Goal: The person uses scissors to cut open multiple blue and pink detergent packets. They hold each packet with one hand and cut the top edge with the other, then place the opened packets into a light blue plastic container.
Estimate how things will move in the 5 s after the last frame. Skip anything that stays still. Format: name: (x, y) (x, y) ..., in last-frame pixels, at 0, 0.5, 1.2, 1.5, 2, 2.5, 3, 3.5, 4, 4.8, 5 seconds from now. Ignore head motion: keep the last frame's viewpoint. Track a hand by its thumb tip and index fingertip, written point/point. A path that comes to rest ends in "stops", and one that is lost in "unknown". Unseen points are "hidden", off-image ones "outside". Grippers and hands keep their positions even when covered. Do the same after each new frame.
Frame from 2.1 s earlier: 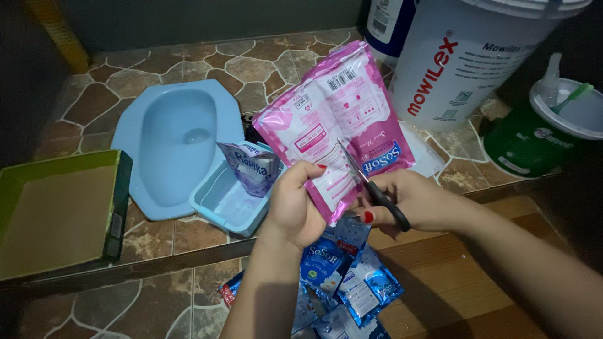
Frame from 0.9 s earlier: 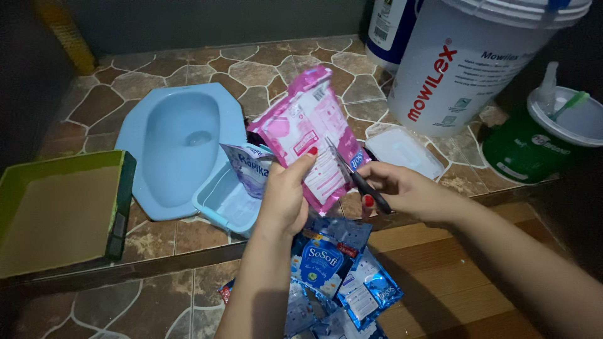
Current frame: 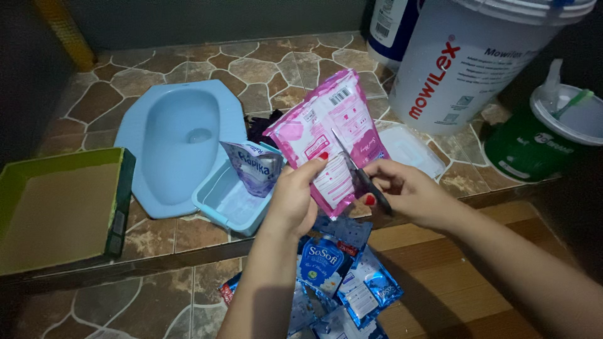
black-handled scissors: (363, 177) (364, 174) (368, 172) (366, 168) (365, 168) (369, 169) (364, 177) (363, 175) (359, 170) (392, 144) (383, 135)
pink detergent sachet: (312, 158) (316, 161) (325, 170) (323, 170) (327, 173) (336, 185) (309, 164) (307, 162) (316, 168) (298, 168) (295, 163)
pink detergent sachet: (354, 122) (357, 125) (365, 132) (363, 131) (364, 132) (360, 139) (342, 144) (348, 178) (355, 190) (342, 189) (336, 179)
left hand: (320, 161)/(329, 148) (327, 163)/(332, 148) (332, 175)/(342, 158) (331, 171)/(341, 157) (333, 171)/(341, 158) (337, 187)/(344, 167) (346, 181)/(343, 173) (344, 179)/(341, 169) (348, 194)/(347, 179) (336, 186)/(335, 163) (318, 162)/(322, 154)
right hand: (364, 201)/(357, 188) (366, 198)/(361, 186) (370, 194)/(368, 188) (365, 193)/(360, 180) (366, 192)/(359, 178) (375, 191)/(363, 181) (369, 201)/(356, 190) (367, 195)/(356, 190) (373, 178)/(350, 188) (370, 170)/(379, 148) (361, 160)/(369, 142)

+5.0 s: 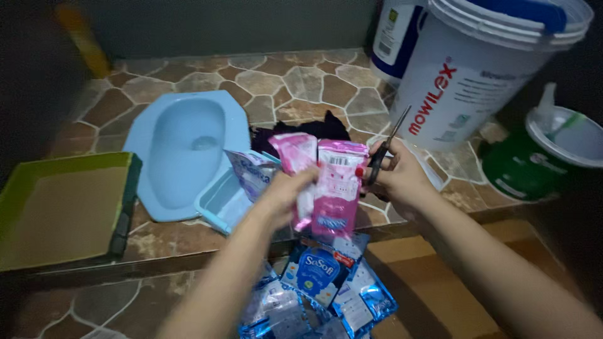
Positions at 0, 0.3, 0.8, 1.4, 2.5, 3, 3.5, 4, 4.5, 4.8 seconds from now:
black-handled scissors: (383, 148) (353, 137) (284, 141) (282, 131) (424, 206) (380, 167) (386, 177) (383, 184) (385, 216) (369, 235)
pink detergent sachet: (299, 171) (226, 130) (165, 149) (187, 176) (338, 192) (323, 148) (341, 170) (353, 188) stops
pink detergent sachet: (337, 188) (313, 162) (253, 163) (225, 158) (395, 206) (360, 173) (368, 192) (366, 197) hidden hidden
left hand: (321, 171)/(325, 164) (235, 115)/(252, 123) (175, 151)/(188, 145) (209, 147)/(229, 152) (329, 181)/(340, 186) (311, 148)/(317, 143) (328, 166)/(340, 166) (343, 187)/(348, 178) (339, 216)/(341, 202) (320, 243)/(322, 228)
right hand: (362, 171)/(371, 154) (333, 160)/(341, 141) (266, 158)/(277, 141) (261, 138)/(274, 129) (417, 215)/(413, 207) (368, 181)/(374, 171) (384, 189)/(385, 186) (376, 194)/(376, 187) (367, 229)/(377, 210) (372, 247)/(371, 226)

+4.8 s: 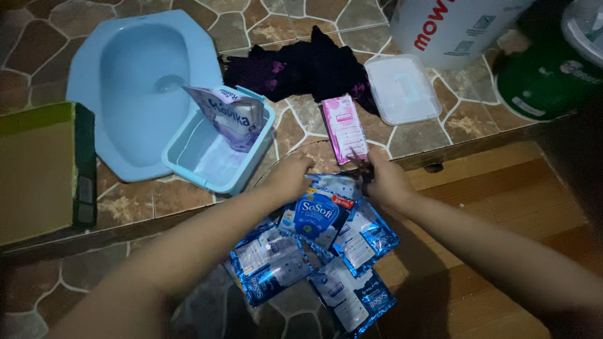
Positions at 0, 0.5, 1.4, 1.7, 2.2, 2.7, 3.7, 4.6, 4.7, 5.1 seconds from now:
black-handled scissors: (364, 169) (399, 118) (405, 76) (403, 100) (365, 160) (362, 149) (361, 147) (354, 144) stops
blue twin detergent packet: (333, 186) (346, 160) (340, 82) (302, 68) (293, 30) (304, 48) (290, 49) (291, 57) (295, 64) (294, 64)
left hand: (310, 183)/(311, 168) (323, 140)/(323, 137) (315, 120)/(323, 92) (294, 110)/(301, 76) (280, 75)/(289, 42) (290, 92)/(303, 58) (294, 93)/(308, 62) (314, 103)/(319, 78) (320, 107)/(322, 81) (319, 112)/(324, 86)
right hand: (367, 183)/(365, 160) (380, 142)/(389, 127) (377, 86)/(374, 68) (380, 116)/(388, 82) (359, 190)/(343, 174) (349, 177)/(339, 165) (350, 176)/(348, 171) (345, 168)/(338, 163) (347, 164)/(337, 162) (343, 163)/(339, 162)

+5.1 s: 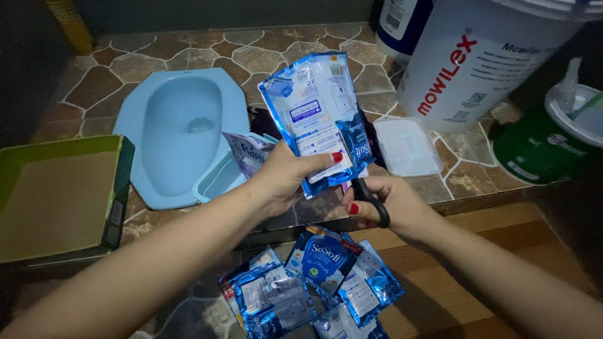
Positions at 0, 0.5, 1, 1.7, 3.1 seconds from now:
blue twin detergent packet: (316, 122) (319, 132) (314, 135) (327, 127) (327, 143)
left hand: (335, 162)/(340, 142) (338, 164)/(340, 146) (326, 160)/(333, 137) (329, 146)/(343, 135) (323, 133)/(337, 125)
right hand: (353, 207)/(349, 207) (349, 203)/(349, 208) (360, 210)/(362, 211) (357, 202)/(350, 200) (355, 204)/(347, 193)

